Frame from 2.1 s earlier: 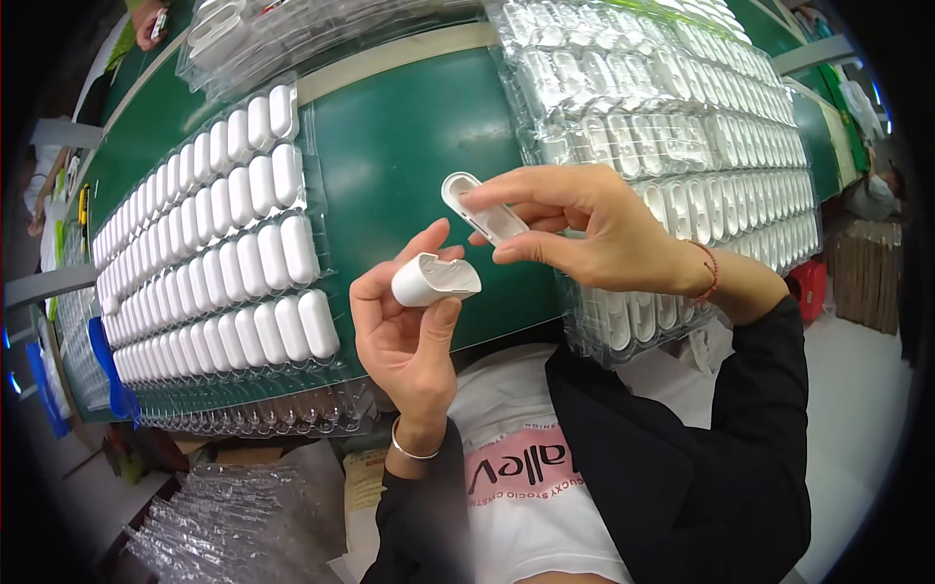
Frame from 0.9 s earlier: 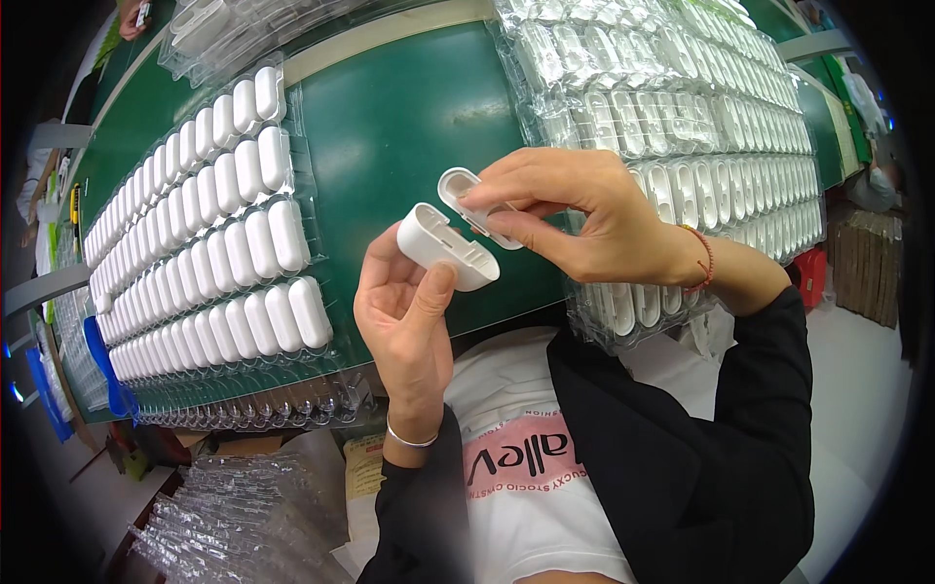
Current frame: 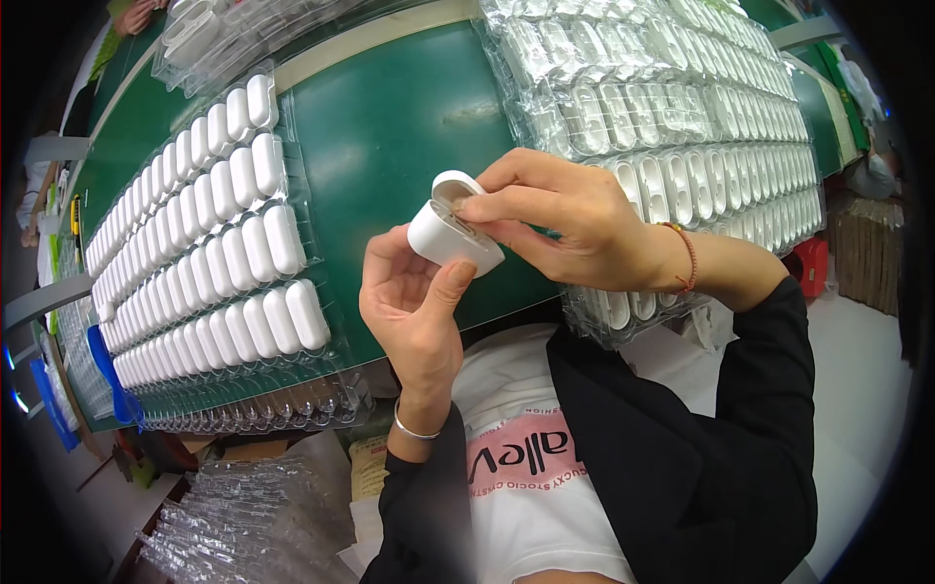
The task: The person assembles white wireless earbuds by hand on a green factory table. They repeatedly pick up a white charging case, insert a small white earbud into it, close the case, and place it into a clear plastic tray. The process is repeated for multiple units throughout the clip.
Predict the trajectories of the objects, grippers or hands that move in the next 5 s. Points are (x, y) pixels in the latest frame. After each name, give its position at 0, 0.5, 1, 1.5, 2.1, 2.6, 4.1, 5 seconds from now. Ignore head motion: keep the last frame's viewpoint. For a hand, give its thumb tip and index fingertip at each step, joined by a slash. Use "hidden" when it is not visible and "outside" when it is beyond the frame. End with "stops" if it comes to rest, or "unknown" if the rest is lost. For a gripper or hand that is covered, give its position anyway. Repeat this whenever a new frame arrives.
white charging case body: (453, 241) (461, 262) (452, 255) (411, 216) outside outside hidden hidden
white charging case lid: (465, 196) (472, 218) (460, 212) (418, 172) outside outside hidden hidden
white charging case body: (307, 314) (307, 314) (307, 314) (307, 314) (307, 314) (307, 314) (490, 246) (441, 254)
white charging case lid: hidden hidden hidden hidden hidden hidden (686, 34) (471, 199)
left hand: (464, 264)/(421, 223) (462, 290)/(434, 221) (450, 272)/(431, 233) (429, 239)/(394, 212) (473, 250)/(467, 227) (511, 269)/(502, 235) (480, 271)/(479, 231) (461, 267)/(418, 233)
right hand: (490, 225)/(468, 207) (508, 223)/(490, 225) (490, 233)/(475, 225) (487, 231)/(453, 207) outside outside (662, 28)/(666, 30) (499, 224)/(450, 188)

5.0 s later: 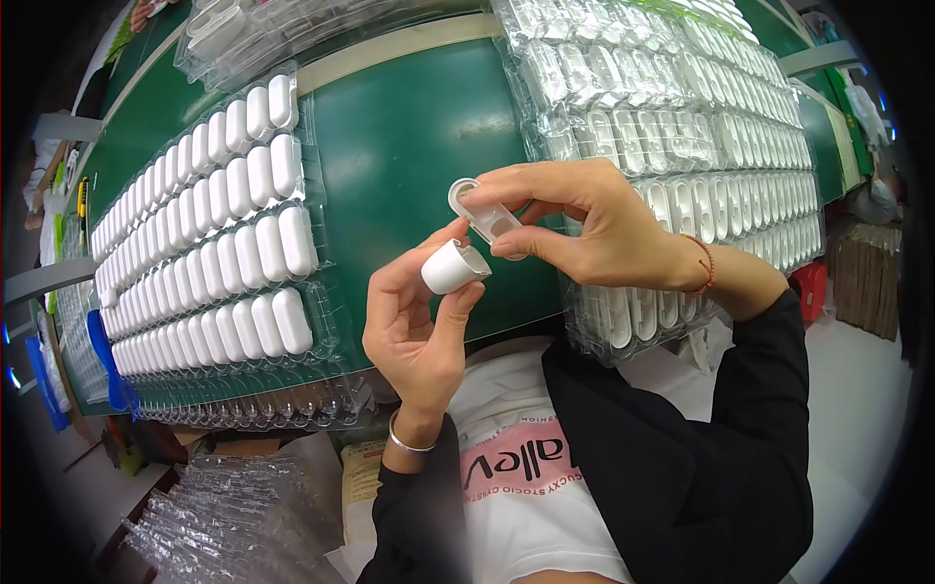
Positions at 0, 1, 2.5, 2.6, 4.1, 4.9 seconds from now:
white charging case body: (454, 267) (452, 261) (441, 234) (426, 217) hidden hidden
white charging case lid: (486, 216) (481, 220) (452, 190) (429, 176) hidden hidden
white charging case body: (292, 321) (292, 321) (292, 321) (292, 321) (290, 325) (490, 283)
left hand: (472, 281)/(433, 246) (439, 273)/(427, 233) (439, 251)/(398, 215) (446, 236)/(394, 193) (297, 328)/(273, 318) (481, 299)/(476, 262)
right hand: (511, 242)/(468, 205) (499, 238)/(469, 206) (489, 259)/(459, 235) (484, 239)/(453, 211) outside (686, 56)/(700, 66)

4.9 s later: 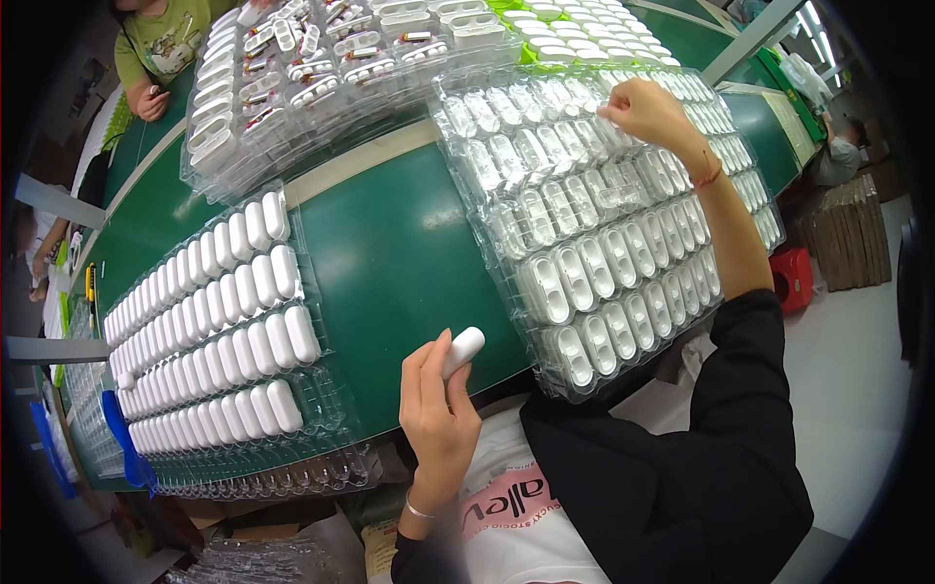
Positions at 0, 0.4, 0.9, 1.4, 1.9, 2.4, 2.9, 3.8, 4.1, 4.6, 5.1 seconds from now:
white charging case body: (462, 350) (449, 331) (406, 335) (417, 331) (403, 334) (413, 334) (427, 330) (428, 338) (449, 338) (412, 314) (411, 162)
white charging case lid: (608, 117) (540, 157) (436, 284) (437, 287) (435, 293) (435, 296) (434, 299) (430, 305) (446, 307) (418, 279) (406, 133)
left hand: (458, 365)/(447, 335) (457, 347)/(436, 320) (411, 349)/(378, 322) (424, 347)/(391, 319) (406, 350)/(378, 317) (409, 350)/(379, 314) (424, 340)/(395, 307) (429, 351)/(407, 321) (459, 358)/(428, 332) (419, 332)/(393, 308) (423, 312)/(420, 293)
right hand: (606, 109)/(621, 114) (535, 148)/(534, 149) (456, 308)/(426, 287) (455, 308)/(432, 295) (453, 312)/(430, 297) (454, 311)/(426, 296) (449, 311)/(435, 303) (453, 316)/(447, 312) (466, 320)/(459, 315) (451, 335)/(439, 317) (447, 155)/(444, 157)

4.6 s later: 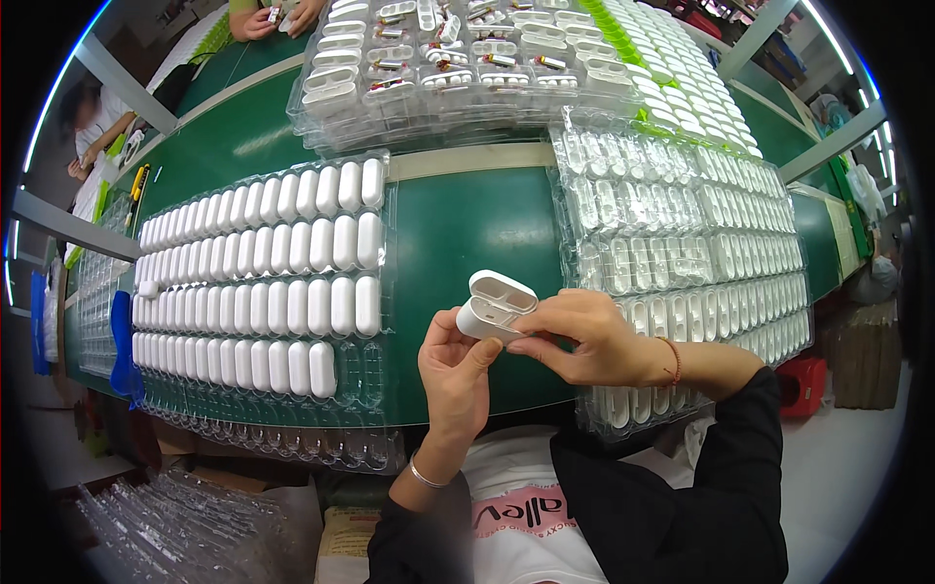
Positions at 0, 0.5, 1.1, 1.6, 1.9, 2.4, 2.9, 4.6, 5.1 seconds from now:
white charging case body: (489, 321) (530, 181) (608, 19) (564, 11) (572, 11) hidden hidden hidden hidden
white charging case lid: (504, 291) (532, 152) (612, 6) (563, 5) (571, 5) hidden hidden hidden hidden
white case insert with battery and red circuit board: (497, 60) (497, 60) (497, 60) (497, 60) (497, 60) (502, 45) (489, 311) (476, 349) (466, 333)
left hand: (494, 340)/(473, 310) (498, 322)/(499, 304) (526, 368)/(532, 363) (540, 364)/(550, 355) (544, 364)/(552, 355) (541, 359)/(550, 352) (478, 335)/(458, 299) (501, 361)/(463, 346) (479, 348)/(446, 328)
right hand: (522, 351)/(518, 332) (566, 186)/(562, 187) (627, 26)/(625, 23) (584, 13)/(582, 13) outside (508, 50)/(510, 45) (504, 324)/(474, 297) (503, 344)/(499, 331) (491, 323)/(477, 288)

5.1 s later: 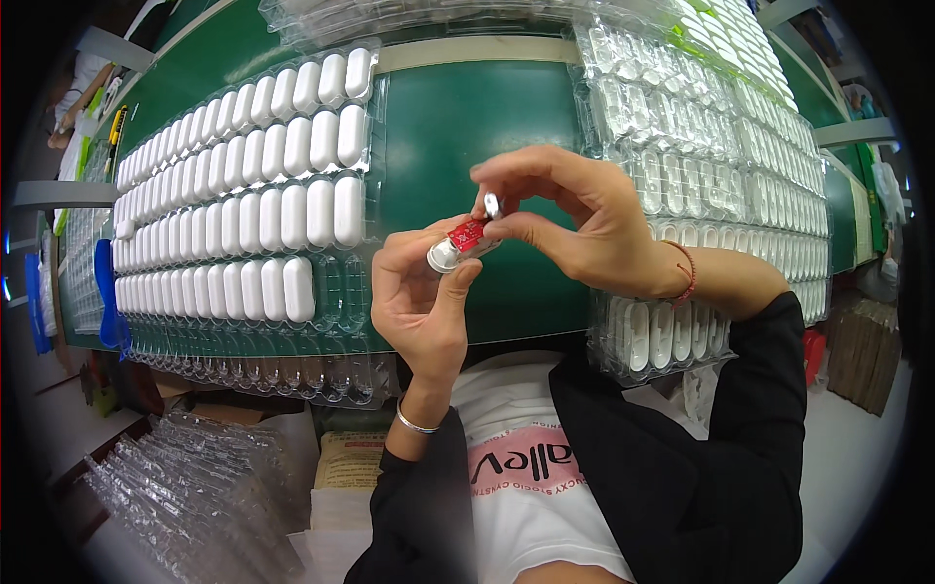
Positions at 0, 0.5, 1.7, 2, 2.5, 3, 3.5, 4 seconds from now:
white case insert with battery and red circuit board: (463, 242) (456, 253) (461, 253) (458, 254) (468, 239) outside outside outside
left hand: (479, 262)/(439, 235) (479, 268)/(437, 235) (447, 299)/(422, 230) (470, 270)/(438, 229) (466, 249)/(441, 206) (513, 260)/(508, 226) (515, 260)/(524, 245) (502, 255)/(509, 237)
right hand: (495, 230)/(479, 184) (504, 239)/(476, 232) (499, 259)/(480, 226) (512, 257)/(496, 244) (496, 261)/(480, 233) outside outside outside

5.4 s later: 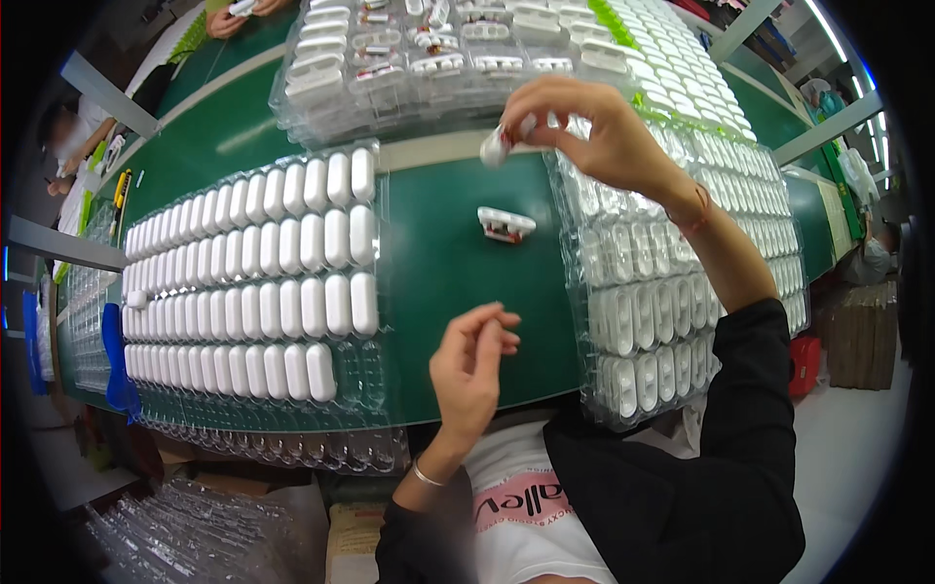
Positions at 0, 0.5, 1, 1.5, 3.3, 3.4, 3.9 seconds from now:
white case insert with battery and red circuit board: (501, 142) (471, 323) (484, 342) (479, 339) (469, 345) stops
left hand: (496, 327)/(498, 306) (483, 338)/(458, 305) (496, 349)/(470, 333) (504, 342)/(461, 329) (498, 340)/(462, 329) (498, 340)/(462, 329) (493, 346)/(458, 333)
right hand: (529, 136)/(510, 130) (508, 330)/(481, 303) (506, 342)/(491, 329) (503, 337)/(510, 317) (504, 330)/(488, 328) (505, 330)/(490, 328) (505, 340)/(487, 336)

